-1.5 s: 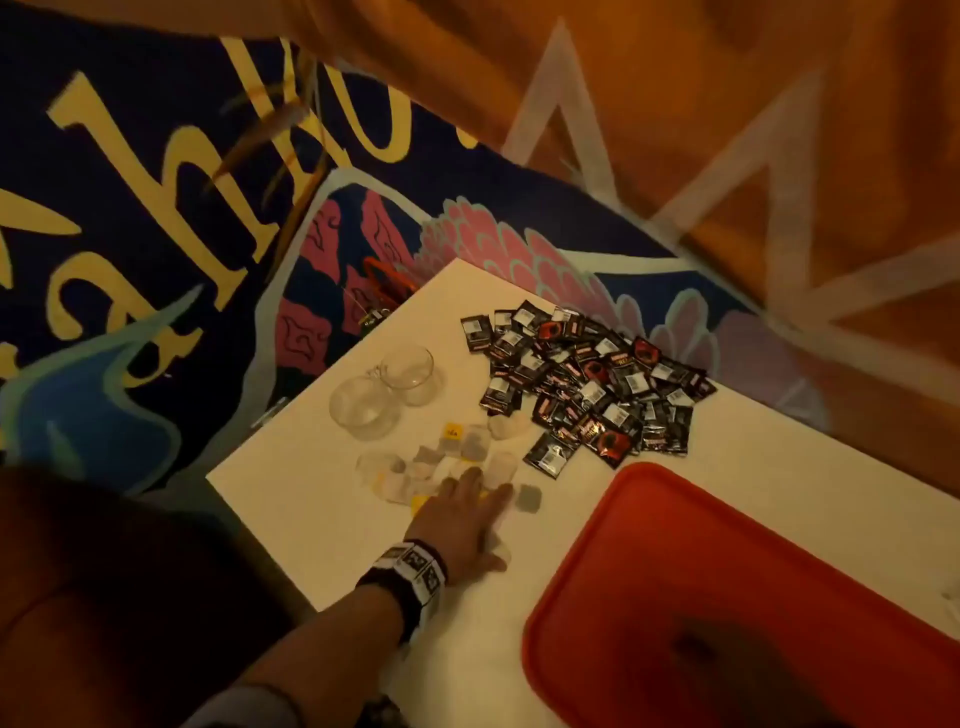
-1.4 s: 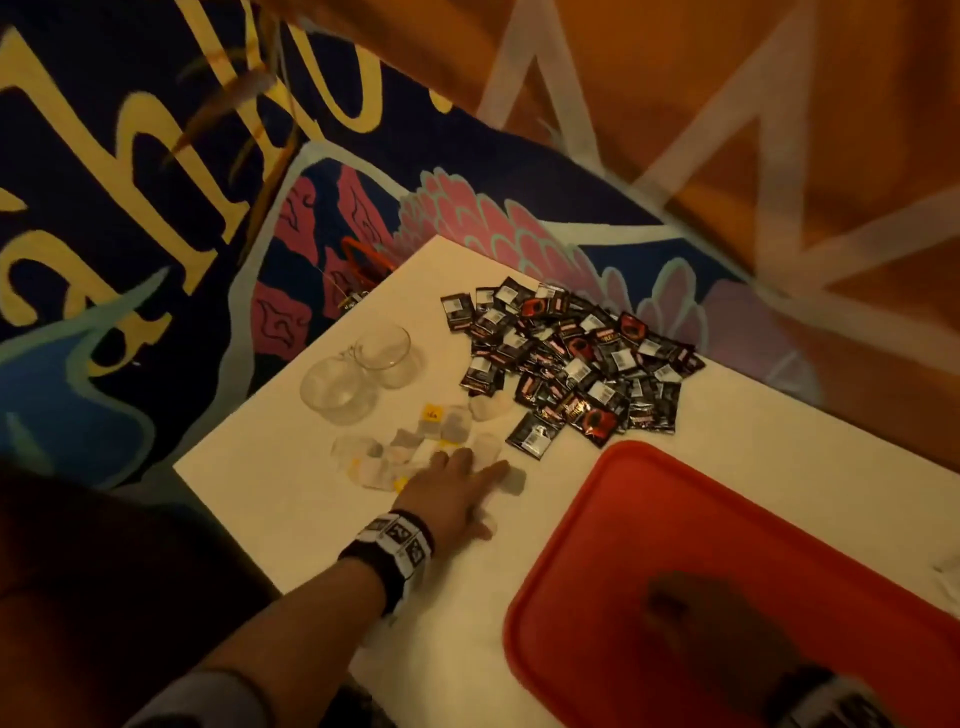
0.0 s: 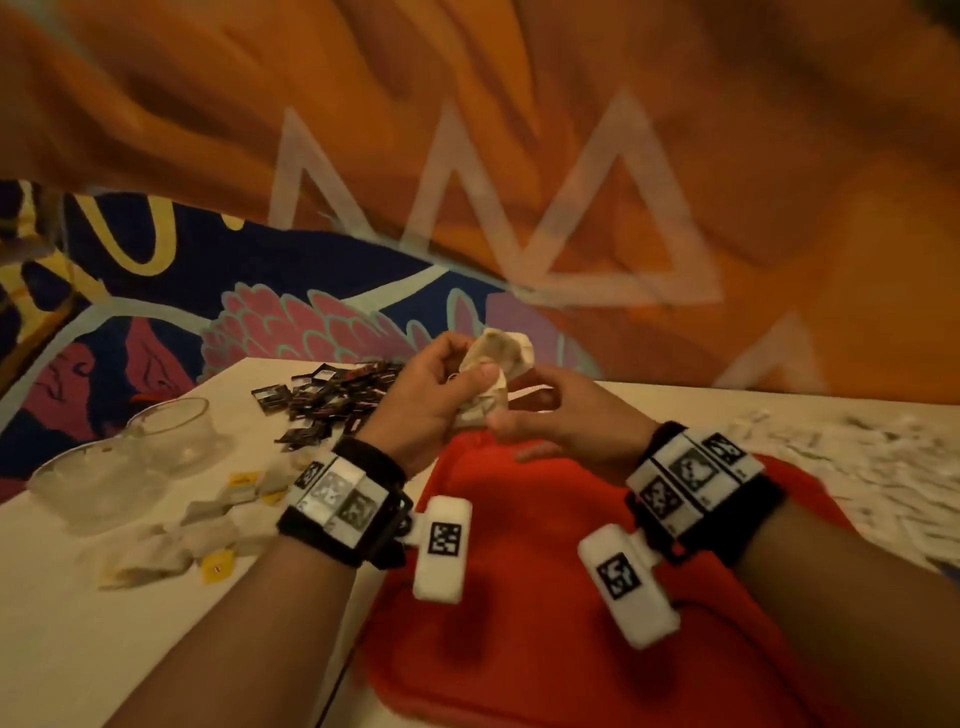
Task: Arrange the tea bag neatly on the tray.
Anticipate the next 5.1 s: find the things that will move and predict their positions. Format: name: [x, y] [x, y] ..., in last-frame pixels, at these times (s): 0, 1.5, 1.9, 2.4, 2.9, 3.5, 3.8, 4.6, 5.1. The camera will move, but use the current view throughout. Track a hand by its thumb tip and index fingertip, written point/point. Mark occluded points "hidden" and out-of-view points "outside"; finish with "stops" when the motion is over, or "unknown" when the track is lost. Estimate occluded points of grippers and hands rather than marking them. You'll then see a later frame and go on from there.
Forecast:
white tea bag: [499, 354] [538, 433] [496, 428] [473, 436] [478, 441] hidden hidden hidden hidden
white tea bag: hidden hidden hidden hidden hidden [464, 436] [489, 465] [521, 427] [523, 438]
left hand: [492, 369]/[490, 356] [530, 413]/[532, 419] [490, 400]/[494, 409] [408, 391]/[416, 400] [414, 391]/[423, 403] [448, 376]/[487, 429] [478, 376]/[513, 458] [506, 413]/[510, 409] [506, 403]/[515, 412]
right hand: [486, 422]/[491, 395] [539, 435]/[544, 425] [503, 443]/[507, 436] [470, 436]/[484, 436] [475, 441]/[501, 440] [480, 435]/[478, 412] [486, 433]/[492, 439] [528, 441]/[525, 399] [515, 441]/[518, 429]

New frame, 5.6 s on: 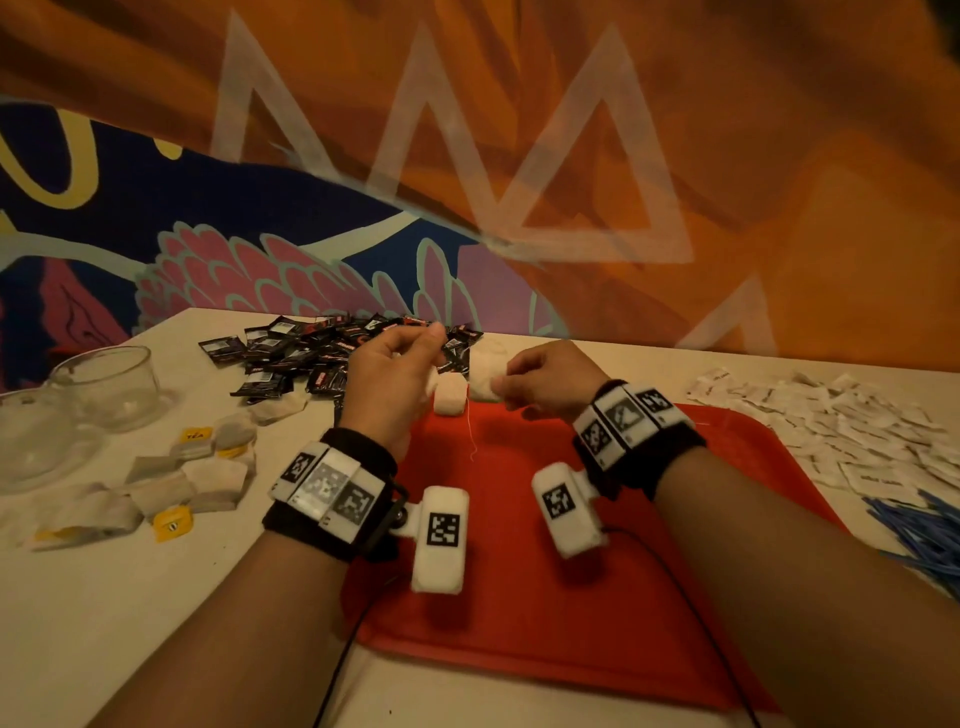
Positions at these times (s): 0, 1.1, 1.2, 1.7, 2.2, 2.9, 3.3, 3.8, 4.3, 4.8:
white tea bag: [487, 372] [480, 404] stops
white tea bag: hidden [425, 386] [440, 391] [469, 397] [494, 394] [508, 383] [477, 364] [450, 400] [442, 403] [439, 409]
left hand: [437, 322]/[442, 334] [407, 324]/[437, 355] [420, 329]/[447, 363] [459, 332]/[476, 361] [488, 364]/[496, 352] [496, 362]/[503, 366] [459, 345]/[468, 352] [394, 334]/[392, 342] [396, 338]/[395, 345] [374, 328]/[411, 361]
right hand: [489, 389]/[501, 385] [499, 390]/[504, 386] [498, 382]/[496, 377] [484, 385]/[496, 385] [514, 382]/[516, 356] [504, 350]/[503, 360] [479, 381]/[488, 381] [448, 406]/[467, 403] [440, 408]/[462, 402] [445, 374]/[455, 384]

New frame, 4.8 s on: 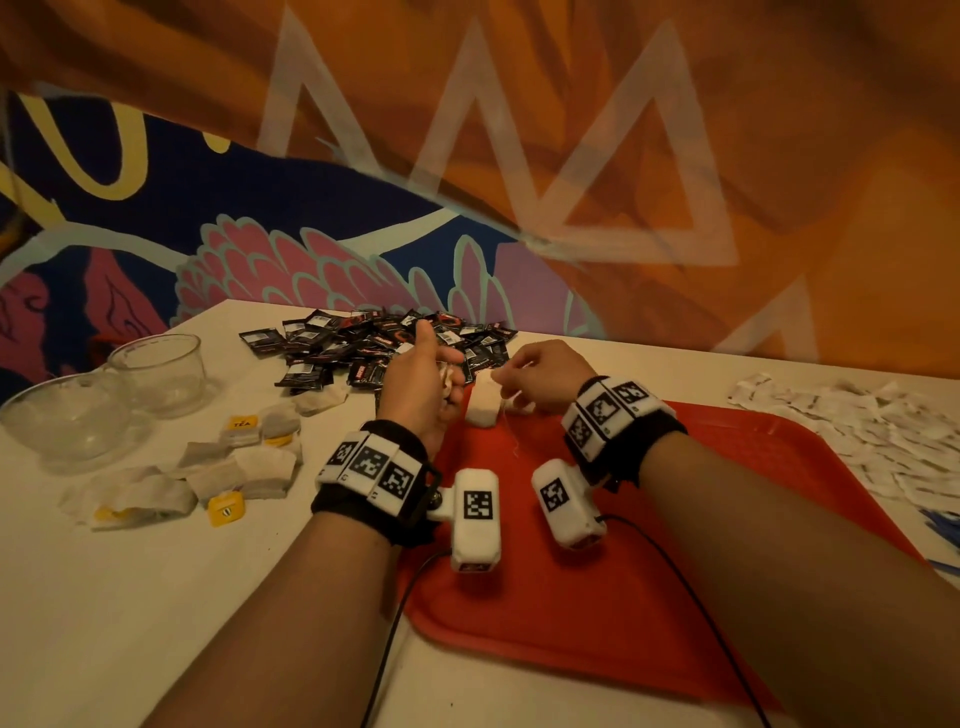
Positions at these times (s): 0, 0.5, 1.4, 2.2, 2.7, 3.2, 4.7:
tea bag with yellow tag: hidden [506, 401] [543, 383] [549, 361] [563, 359] [548, 358] [514, 406]
left hand: [424, 321]/[459, 355] [495, 330]/[521, 371] [538, 365]/[545, 381] [536, 347]/[535, 346] [548, 349]/[552, 354] [532, 343]/[537, 345] [449, 319]/[480, 353]
right hand: [489, 370]/[499, 380] [504, 383]/[512, 394] [569, 364]/[570, 380] [572, 336]/[582, 335] [542, 378]/[548, 355] [539, 365]/[539, 369] [519, 392]/[545, 391]

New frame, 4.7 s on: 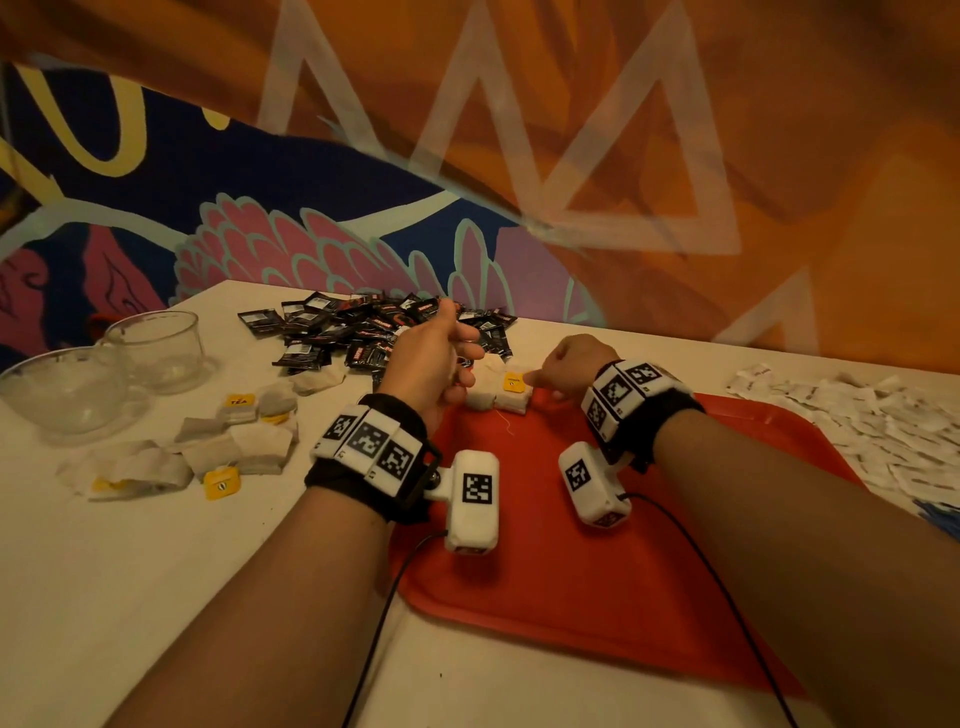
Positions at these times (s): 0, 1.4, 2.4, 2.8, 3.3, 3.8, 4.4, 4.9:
tea bag with yellow tag: hidden [543, 348] [502, 338] [482, 387] [478, 395] [475, 398] hidden hidden
left hand: [447, 300]/[478, 335] [561, 358]/[549, 344] [488, 312]/[493, 298] [427, 309]/[427, 301] [433, 312]/[431, 306] [442, 322]/[444, 315] [299, 413]/[287, 393] [268, 482]/[283, 456]
right hand: [517, 376]/[542, 376] [561, 318]/[546, 334] [493, 356]/[504, 360] [486, 393]/[506, 393] [478, 393]/[501, 377] [475, 388]/[479, 371] [428, 401]/[430, 392] [417, 424]/[417, 415]

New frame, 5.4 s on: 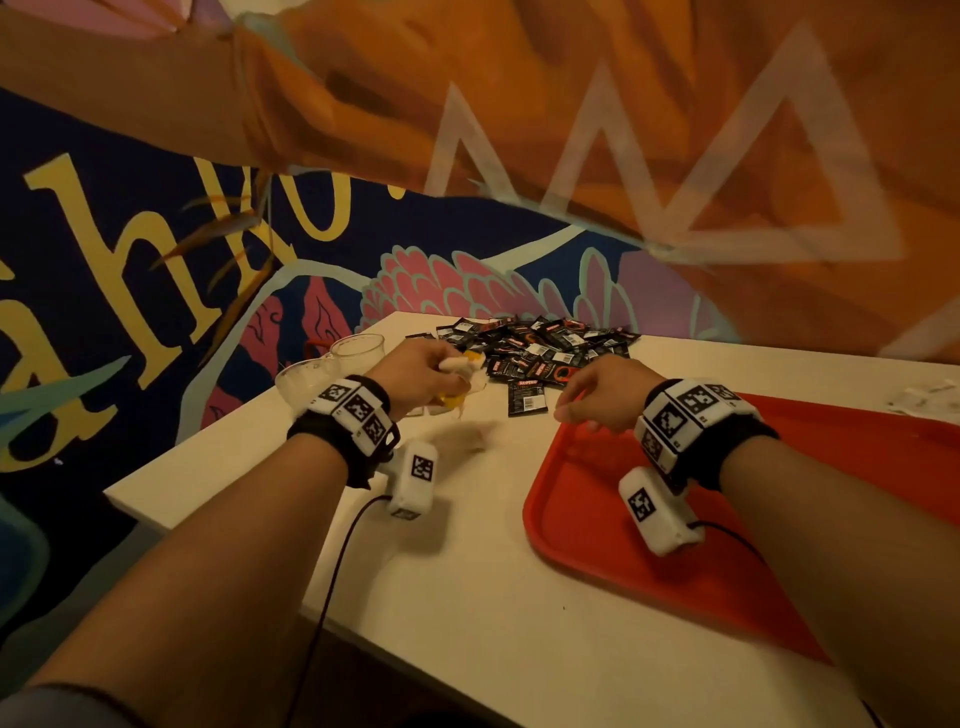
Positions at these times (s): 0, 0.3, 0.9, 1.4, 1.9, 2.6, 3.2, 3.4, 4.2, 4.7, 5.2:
tea bag with yellow tag: hidden hidden [659, 355] [680, 353] [690, 368] [665, 356] [645, 387] [640, 396] [636, 405] stops
white tea bag with string: [462, 371] [520, 323] [640, 334] [601, 359] [597, 391] [612, 368] hidden hidden hidden [609, 380] [650, 357]
left hand: [467, 383]/[471, 370] [522, 338]/[528, 324] [634, 332]/[646, 338] [609, 339]/[621, 340] [615, 363]/[618, 363] [651, 362]/[651, 361] [593, 345]/[593, 345] [589, 346]/[588, 348] [587, 336]/[588, 355] [597, 324]/[631, 357] [619, 317]/[634, 357]
right hand: [555, 413]/[554, 408] [557, 387]/[555, 370] [627, 365]/[645, 345] [649, 366]/[655, 346] [678, 377]/[670, 353] [655, 366]/[664, 369] [642, 398]/[657, 401] [631, 410]/[656, 411] [633, 386]/[649, 376] [615, 379]/[609, 358] [654, 345]/[659, 347]

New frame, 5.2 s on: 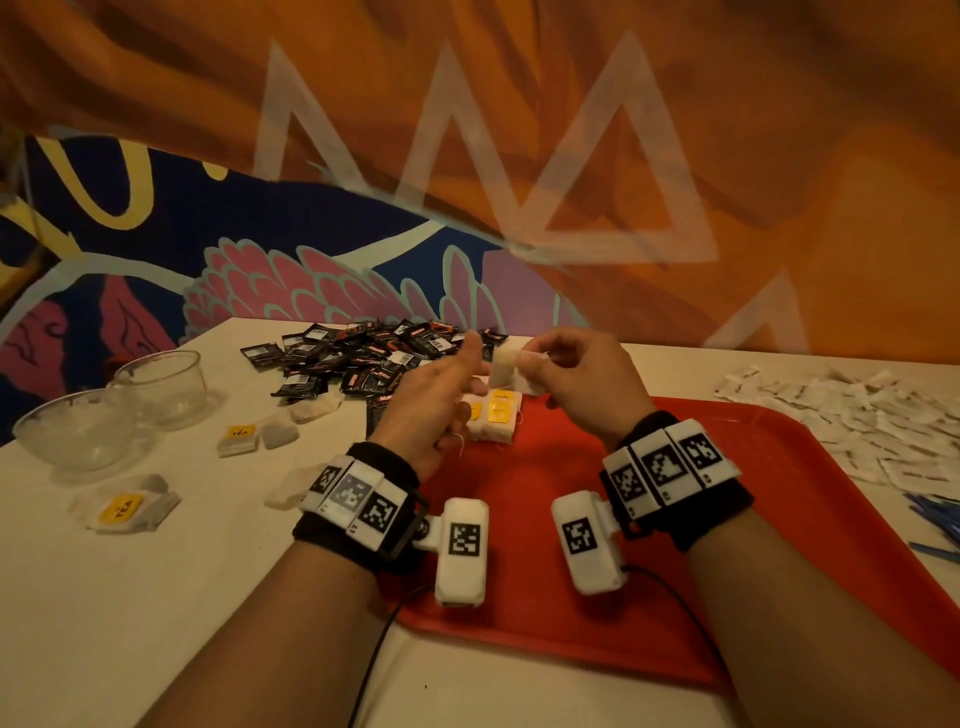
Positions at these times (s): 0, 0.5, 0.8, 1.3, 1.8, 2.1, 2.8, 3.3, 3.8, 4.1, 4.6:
white tea bag with string: [510, 368] [515, 372] [513, 365] [546, 341] [575, 327] [539, 351] [485, 359] [501, 408] [501, 435] [478, 386] [447, 347]
left hand: [473, 326]/[494, 368] [501, 368]/[500, 383] [497, 365]/[499, 376] [501, 358]/[503, 395] [471, 331]/[460, 396] [473, 343]/[479, 368] [471, 329]/[480, 337] [500, 386]/[514, 373] [509, 408]/[518, 418] [484, 353]/[495, 359] [435, 337]/[441, 331]
right hand: [514, 354]/[518, 356] [526, 348]/[532, 335] [513, 360]/[519, 359] [556, 330]/[553, 320] [584, 309]/[582, 310] [547, 336]/[543, 334] [478, 399]/[478, 378] [571, 317]/[566, 330] [609, 331]/[554, 331] [564, 369]/[537, 351] [474, 436]/[467, 432]

